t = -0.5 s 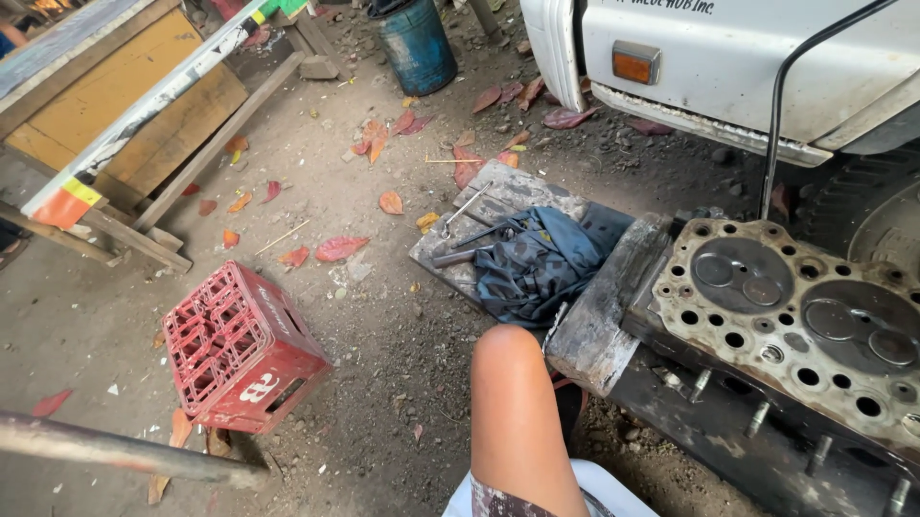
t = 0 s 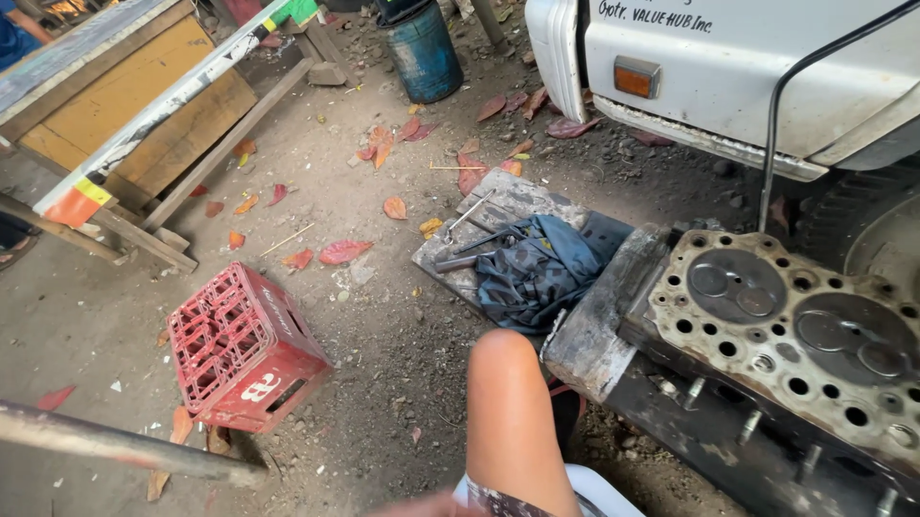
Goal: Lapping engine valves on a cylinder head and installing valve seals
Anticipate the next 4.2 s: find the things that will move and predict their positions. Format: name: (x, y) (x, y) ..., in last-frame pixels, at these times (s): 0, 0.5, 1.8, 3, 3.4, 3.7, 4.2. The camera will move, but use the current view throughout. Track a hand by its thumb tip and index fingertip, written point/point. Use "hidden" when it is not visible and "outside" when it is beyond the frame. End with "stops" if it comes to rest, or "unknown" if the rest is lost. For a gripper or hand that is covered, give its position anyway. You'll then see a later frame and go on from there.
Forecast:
left hand: (494, 516)/(512, 514) outside outside outside outside outside outside

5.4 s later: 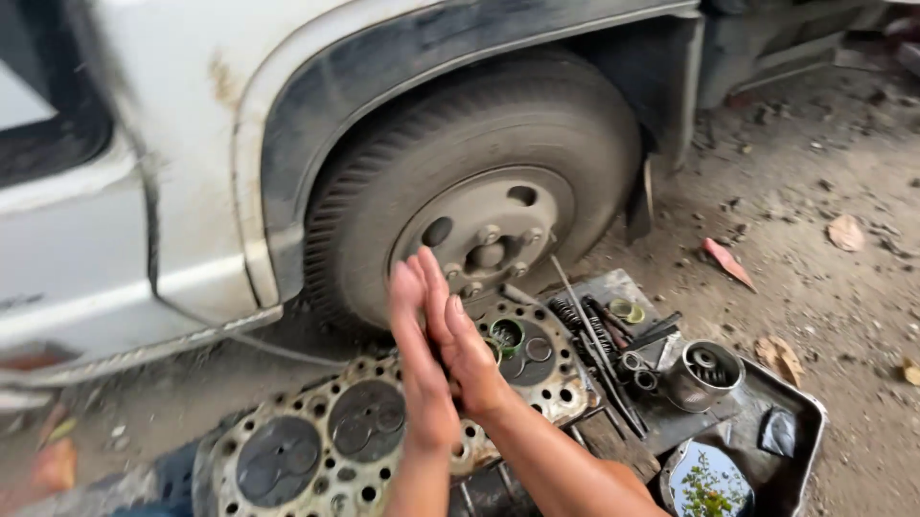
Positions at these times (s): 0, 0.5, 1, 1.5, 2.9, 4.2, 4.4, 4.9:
wooden valve lapping stick with suction cup: (456, 392) (432, 370) hidden hidden hidden (477, 381) (428, 348) (457, 364)
left hand: (425, 318)/(413, 290) (410, 287)/(359, 229) (452, 373)/(417, 277) (441, 367)/(426, 276) (429, 325)/(388, 250) (482, 401)/(430, 278) (387, 293)/(352, 222) (431, 339)/(395, 250)
right hand: (451, 303)/(419, 260) (463, 281)/(415, 261) (464, 283)/(421, 245) (457, 278)/(418, 238) (433, 264)/(392, 246) (438, 270)/(404, 237) (435, 280)/(401, 253) (443, 276)/(414, 248)

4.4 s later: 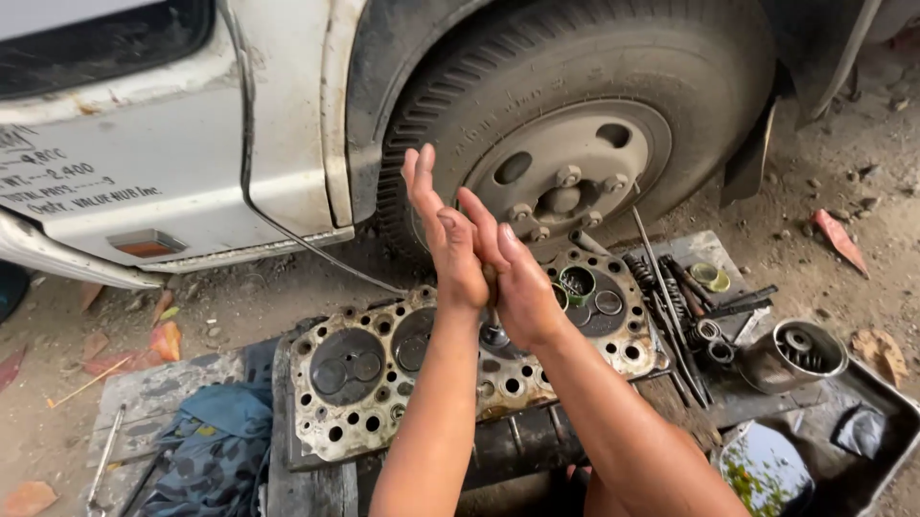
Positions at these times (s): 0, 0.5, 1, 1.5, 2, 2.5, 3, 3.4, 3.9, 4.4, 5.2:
wooden valve lapping stick with suction cup: (492, 294) (519, 315) (551, 337) (527, 318) (506, 300) hidden hidden hidden (504, 302) (510, 304) (522, 307)
left hand: (461, 232)/(431, 157) (503, 284)/(473, 190) (558, 346)/(532, 221) (531, 295)/(506, 194) (490, 231)/(461, 160) (543, 293)/(510, 198) (545, 320)/(515, 219) (531, 298)/(496, 210) (488, 238)/(457, 169) (512, 282)/(487, 195) (563, 342)/(541, 224)
right hand: (507, 227)/(473, 196) (515, 224)/(486, 192) (525, 223)/(493, 185) (525, 230)/(495, 193) (525, 219)/(472, 203) (541, 217)/(496, 190) (524, 210)/(489, 172) (529, 219)/(496, 178) (521, 233)/(481, 197) (536, 226)/(492, 187) (541, 222)/(497, 188)

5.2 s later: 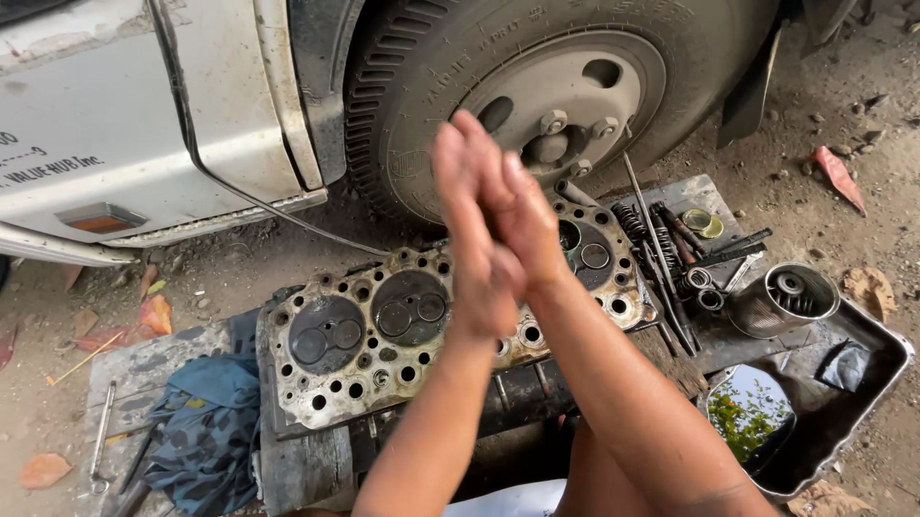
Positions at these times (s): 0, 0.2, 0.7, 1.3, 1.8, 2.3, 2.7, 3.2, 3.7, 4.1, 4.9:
wooden valve lapping stick with suction cup: (490, 255) (493, 256) (480, 249) hidden hidden (466, 252) (461, 255) hidden hidden hidden hidden
left hand: (526, 291)/(502, 158) (510, 277)/(486, 153) (463, 197)/(444, 104) (514, 259)/(484, 151) (448, 186)/(412, 108) (444, 193)/(424, 112) (432, 159)/(400, 93) (505, 265)/(476, 153) (509, 243)/(490, 143) (510, 278)/(488, 163) (504, 257)/(466, 150)
right hand: (511, 159)/(464, 124) (490, 162)/(448, 125) (493, 163)/(450, 129) (493, 162)/(459, 119) (478, 177)/(446, 138) (482, 173)/(440, 133) (483, 177)/(436, 155) (505, 166)/(472, 116) (510, 152)/(463, 123) (496, 162)/(455, 119) (492, 170)/(451, 130)

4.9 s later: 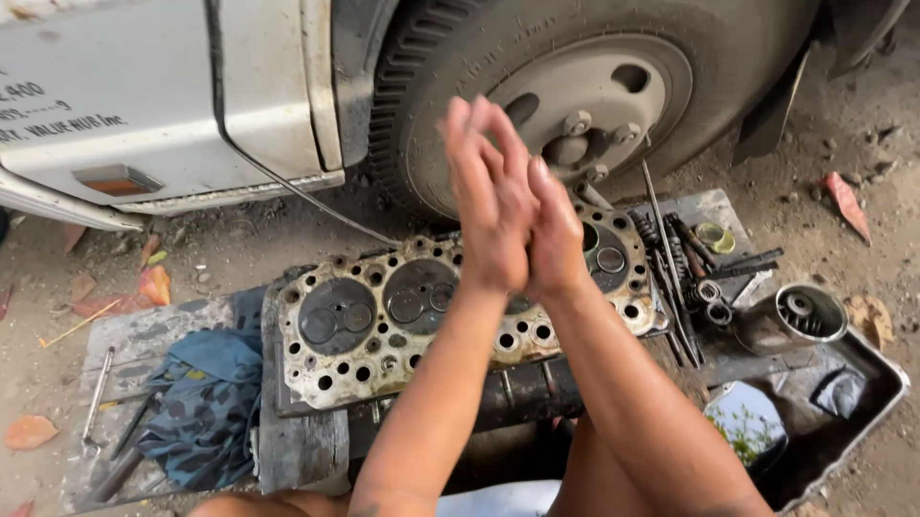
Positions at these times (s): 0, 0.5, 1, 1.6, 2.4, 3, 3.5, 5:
left hand: (558, 254)/(523, 142) (503, 195)/(472, 105) (531, 248)/(514, 144) (486, 169)/(462, 94) (489, 177)/(467, 93) (539, 247)/(523, 146) (524, 205)/(505, 115) (541, 229)/(534, 135)
right hand: (536, 164)/(494, 122) (541, 160)/(496, 119) (546, 154)/(517, 102) (527, 172)/(488, 124) (529, 165)/(487, 123) (551, 154)/(509, 109) (534, 157)/(498, 108) (554, 141)/(516, 91)

